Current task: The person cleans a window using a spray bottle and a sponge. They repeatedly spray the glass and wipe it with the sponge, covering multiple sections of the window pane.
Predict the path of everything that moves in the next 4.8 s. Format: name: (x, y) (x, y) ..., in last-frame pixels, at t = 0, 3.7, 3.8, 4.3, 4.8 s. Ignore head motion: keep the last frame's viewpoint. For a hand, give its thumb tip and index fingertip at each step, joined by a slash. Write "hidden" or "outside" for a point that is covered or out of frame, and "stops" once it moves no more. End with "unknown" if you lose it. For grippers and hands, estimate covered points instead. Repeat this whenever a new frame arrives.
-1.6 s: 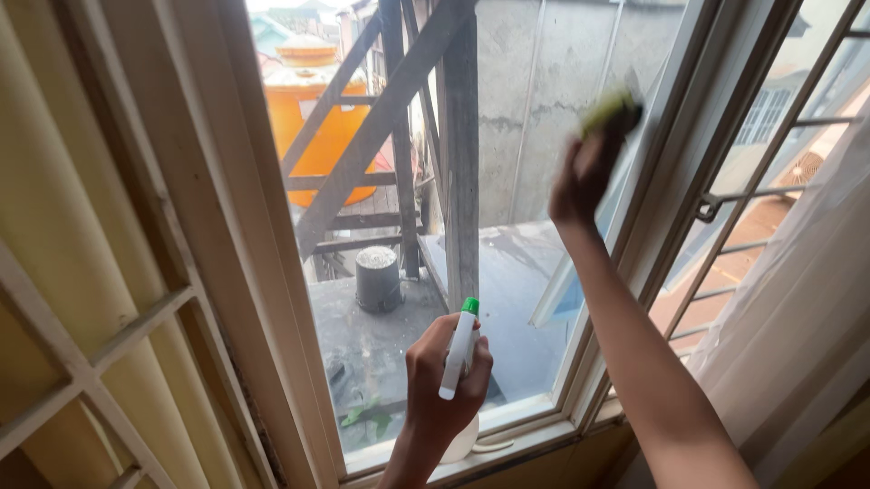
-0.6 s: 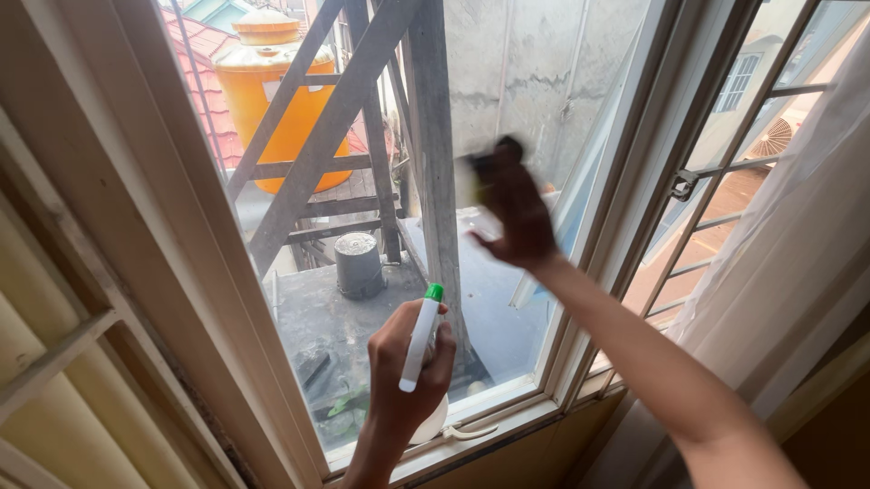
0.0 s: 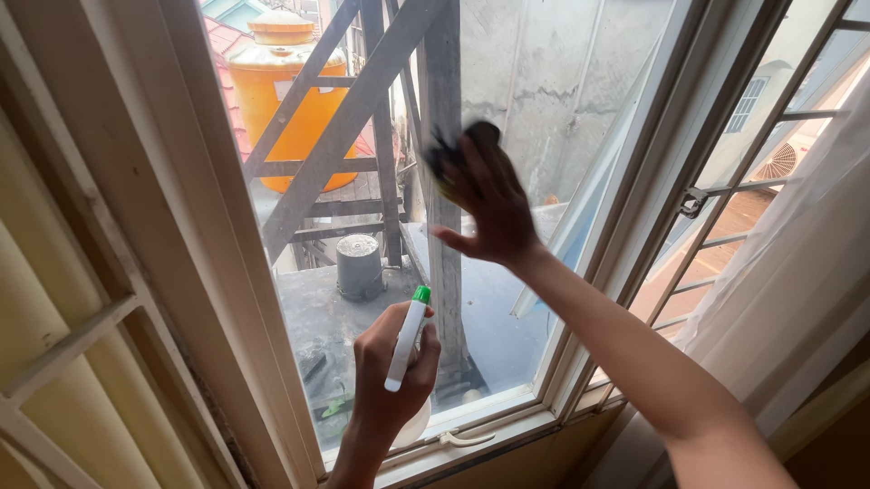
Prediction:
white spray bottle with green nozzle: (409, 363) (313, 379) (324, 372) (371, 377) (458, 366)
yellow-green and black sponge: (459, 155) hidden (331, 20) (610, 37) (551, 182)
left hand: (428, 327)/(427, 313) (328, 335)/(331, 320) (339, 331)/(340, 316) (390, 336)/(397, 325) (476, 333)/(480, 325)

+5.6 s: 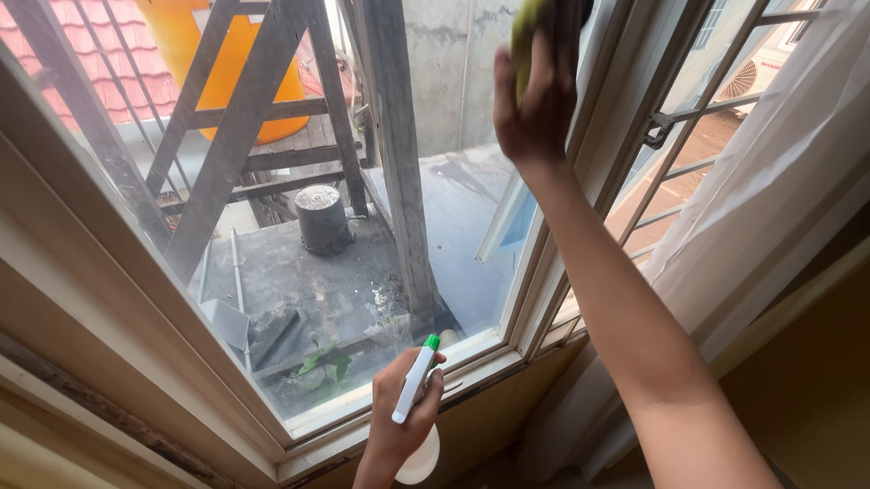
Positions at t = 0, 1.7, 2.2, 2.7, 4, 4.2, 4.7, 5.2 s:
white spray bottle with green nozzle: (417, 403) (416, 395) (437, 386) (426, 413) (362, 407) (348, 357) (321, 394) (274, 441)
yellow-green and black sponge: (548, 27) hidden (593, 128) (561, 103) (483, 105) (406, 235) (435, 117) (460, 194)
left hand: (437, 371)/(439, 362) (436, 363)/(439, 354) (456, 360)/(462, 353) (444, 385)/(448, 379) (378, 378)/(375, 360) (358, 332)/(347, 311) (336, 356)/(329, 339) (289, 395)/(282, 382)

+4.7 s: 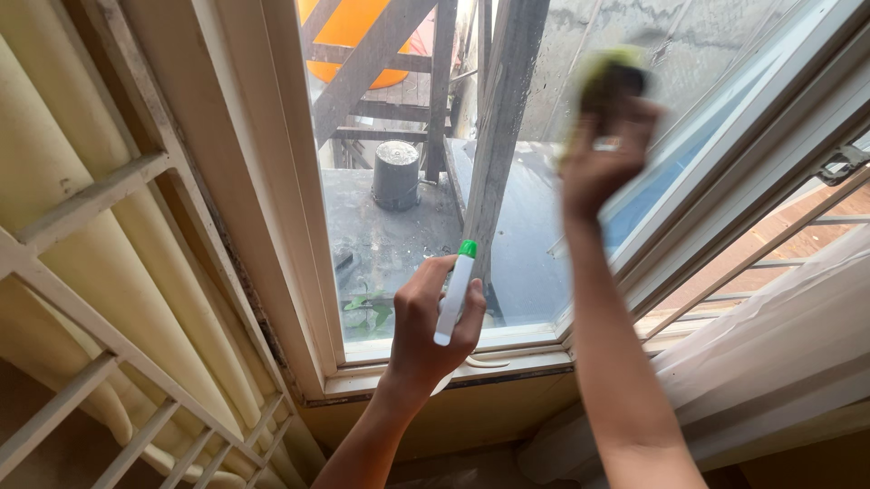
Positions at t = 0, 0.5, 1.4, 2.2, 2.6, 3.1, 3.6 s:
white spray bottle with green nozzle: (451, 311) (398, 340) (330, 351) (296, 353) (296, 347) stops
yellow-green and black sponge: (610, 87) (600, 172) (663, 1) outside (418, 199) (350, 51) (493, 58)
left hand: (474, 281)/(469, 265) (421, 304)/(416, 290) (348, 314)/(351, 303) (312, 317)/(311, 304) (313, 315)/(314, 304) (307, 317)/(308, 300) (307, 320)/(307, 299)
right hand: (590, 108)/(613, 95) (590, 173)/(609, 178) (658, 7)/outside (509, 20)/outside (426, 207)/(421, 202) (360, 75)/(363, 66) (455, 94)/(466, 78)

